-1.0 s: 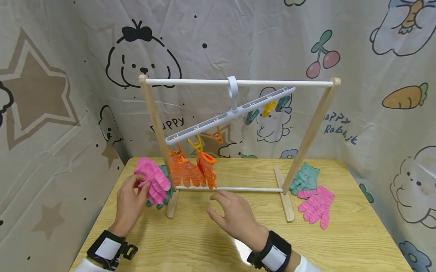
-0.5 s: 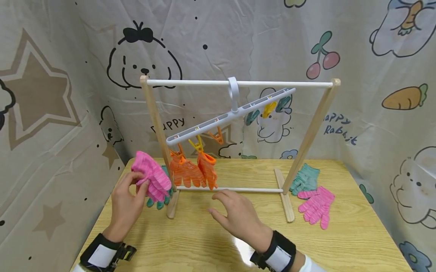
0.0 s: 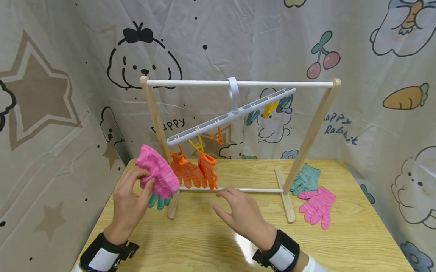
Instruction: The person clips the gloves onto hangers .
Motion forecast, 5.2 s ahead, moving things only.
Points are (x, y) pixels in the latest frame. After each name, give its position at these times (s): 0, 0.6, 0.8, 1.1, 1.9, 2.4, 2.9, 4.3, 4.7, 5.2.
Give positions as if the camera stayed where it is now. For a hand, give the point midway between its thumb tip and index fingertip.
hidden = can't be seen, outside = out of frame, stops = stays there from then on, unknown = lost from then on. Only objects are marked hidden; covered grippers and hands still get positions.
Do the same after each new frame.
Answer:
pink knit glove: (157, 171) (165, 170) (172, 171) (187, 173) (225, 184) (235, 185) (238, 179) (235, 178) (234, 175) (231, 170)
left hand: (151, 176) (158, 176) (164, 176) (179, 178) (216, 187) (226, 187) (228, 180) (230, 173) (226, 169) (222, 167)
right hand: (210, 198) (217, 195) (221, 191) (226, 183) (237, 165) (238, 155) (232, 147) (209, 136) (211, 137) (213, 138)

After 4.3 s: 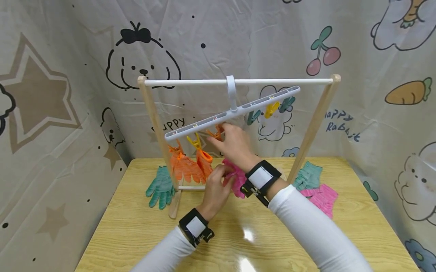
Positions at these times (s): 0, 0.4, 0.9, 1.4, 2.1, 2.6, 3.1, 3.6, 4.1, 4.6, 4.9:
pink knit glove: (236, 177) (235, 175) (231, 170) (229, 167) (231, 168) (233, 167) (232, 166) (231, 163) (229, 159) stops
left hand: (230, 172) (226, 169) (222, 166) (220, 167) (221, 170) (223, 170) (223, 167) (222, 162) (219, 158) stops
right hand: (209, 136) (210, 136) (212, 137) (215, 138) (216, 136) (218, 138) (219, 138) (219, 138) (217, 138) stops

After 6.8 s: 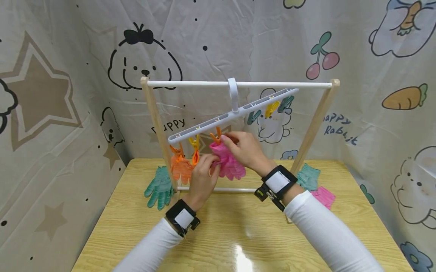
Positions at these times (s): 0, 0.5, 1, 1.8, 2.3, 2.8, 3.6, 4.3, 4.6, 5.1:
left hand: (216, 161) (215, 161) (214, 163) (214, 168) (213, 173) (212, 178) (218, 196) (228, 205) (232, 207) (237, 209)
right hand: (218, 139) (225, 142) (227, 147) (233, 161) (234, 171) (234, 182) (240, 202) (253, 209) (260, 208) (273, 206)

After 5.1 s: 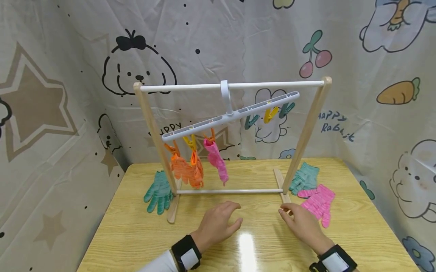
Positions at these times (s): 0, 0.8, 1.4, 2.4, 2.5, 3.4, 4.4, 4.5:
pink knit glove: (319, 203) (319, 203) (317, 203) (319, 204) (319, 203) (317, 197) (314, 193) (314, 192)
left hand: (236, 210) (245, 215) (249, 216) (256, 215) (257, 215) (261, 213) (260, 208) (260, 207)
right hand: (273, 206) (304, 197) (310, 205) (314, 205) (314, 205) (314, 198) (312, 195) (311, 195)

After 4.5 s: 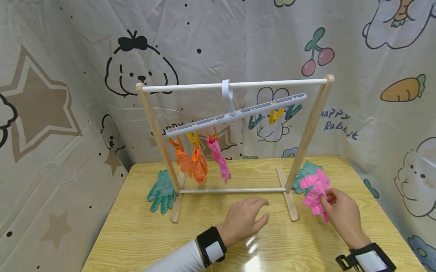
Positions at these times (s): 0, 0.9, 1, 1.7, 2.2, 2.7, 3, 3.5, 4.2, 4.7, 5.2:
pink knit glove: (317, 191) (311, 188) (310, 188) (304, 185) (299, 183) (292, 183) (287, 180) (283, 177) (280, 175) (275, 173) (272, 171)
left hand: (263, 206) (261, 195) (261, 192) (263, 172) (258, 154) (249, 135) (245, 127) (252, 122) (256, 123) stops
right hand: (314, 194) (309, 191) (308, 190) (303, 189) (299, 189) (292, 187) (286, 184) (283, 183) (279, 180) (275, 179) (273, 177)

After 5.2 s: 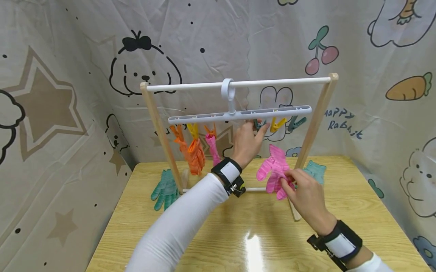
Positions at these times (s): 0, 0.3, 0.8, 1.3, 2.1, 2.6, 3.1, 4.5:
pink knit glove: (275, 170) (274, 170) (271, 168) (269, 165) (265, 160) (264, 160) (264, 157) (260, 156)
left hand: (260, 125) (259, 127) (252, 132) (252, 132) (254, 132) (254, 132) (255, 132) (249, 133)
right hand: (276, 176) (275, 176) (272, 175) (270, 173) (265, 168) (264, 168) (263, 163) (262, 160)

